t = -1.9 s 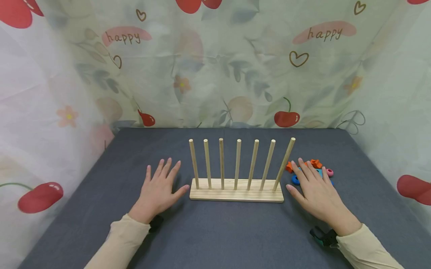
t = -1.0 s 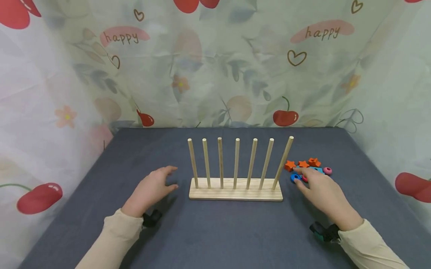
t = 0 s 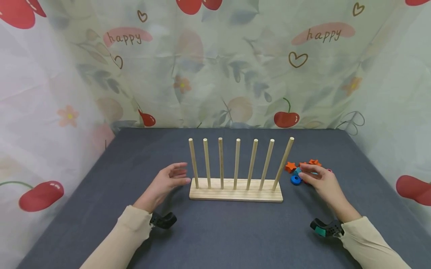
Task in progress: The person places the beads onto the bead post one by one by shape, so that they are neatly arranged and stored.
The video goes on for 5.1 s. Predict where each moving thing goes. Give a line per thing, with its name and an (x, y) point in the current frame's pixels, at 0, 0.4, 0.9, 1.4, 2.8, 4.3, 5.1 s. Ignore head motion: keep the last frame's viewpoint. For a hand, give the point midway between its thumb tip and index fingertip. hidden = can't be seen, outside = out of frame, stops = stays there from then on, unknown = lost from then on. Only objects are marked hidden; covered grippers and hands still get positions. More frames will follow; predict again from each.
pink round bead: hidden hidden hidden hidden (317, 182) (317, 182) (313, 162)
left hand: (190, 170) (190, 171) (191, 171) (191, 172) (197, 187) stops
right hand: (296, 167) (297, 163) (304, 162) (311, 167) (310, 178) (311, 179) (306, 157)

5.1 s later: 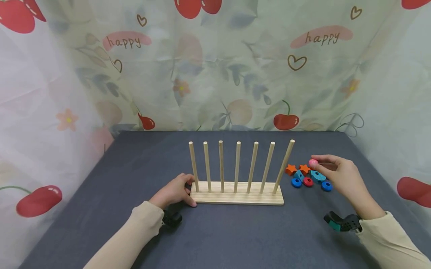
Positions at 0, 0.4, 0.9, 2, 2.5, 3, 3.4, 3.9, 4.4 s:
pink round bead: (313, 164) (311, 135) (286, 121) (228, 134) (223, 138) (220, 141) (220, 148) (221, 165) (222, 182)
right hand: (306, 159) (307, 133) (284, 119) (228, 132) (223, 134) (221, 138) (221, 145) (222, 161) (221, 176)

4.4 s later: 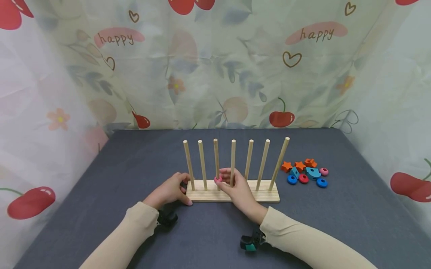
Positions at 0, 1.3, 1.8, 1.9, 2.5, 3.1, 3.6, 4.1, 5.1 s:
right hand: (217, 175) (218, 180) (218, 181) (218, 181) (226, 188) (243, 192) (298, 163) (323, 154) (317, 170)

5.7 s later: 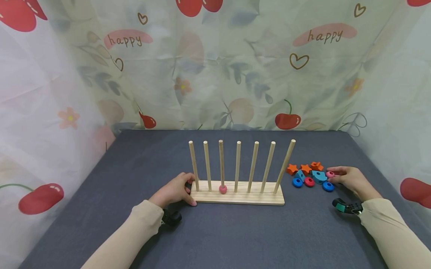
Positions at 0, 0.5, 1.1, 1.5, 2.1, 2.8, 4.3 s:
pink round bead: (330, 175) (332, 173) (327, 144) (323, 129) (273, 133) (232, 140) (221, 143)
right hand: (323, 174) (323, 170) (320, 142) (317, 128) (271, 131) (233, 141) (223, 141)

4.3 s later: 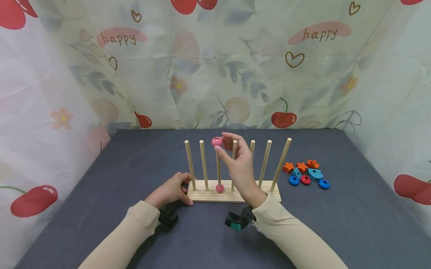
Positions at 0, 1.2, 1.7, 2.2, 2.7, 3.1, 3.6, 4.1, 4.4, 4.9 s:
pink round bead: (217, 142) (219, 177) (219, 183) stops
right hand: (219, 141) (218, 175) (218, 181) (218, 182) (218, 182) (218, 181) (223, 184) (234, 193) (248, 191) (287, 183)

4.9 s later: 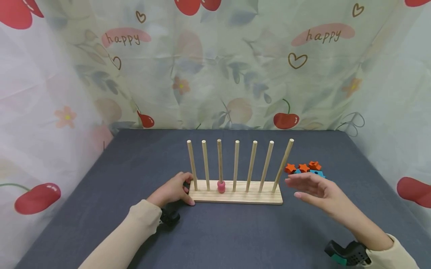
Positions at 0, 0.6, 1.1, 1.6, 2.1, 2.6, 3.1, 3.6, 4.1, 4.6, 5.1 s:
light blue semicircular bead: (319, 175) (319, 175) (319, 175) (319, 175) (319, 176) (320, 177) (322, 171) (315, 163) (306, 154) (291, 143) (269, 135)
right hand: (289, 184) (314, 170) (316, 171) (314, 174) (312, 176) (313, 175) (313, 168) (308, 159) (299, 154) (288, 144) (266, 135)

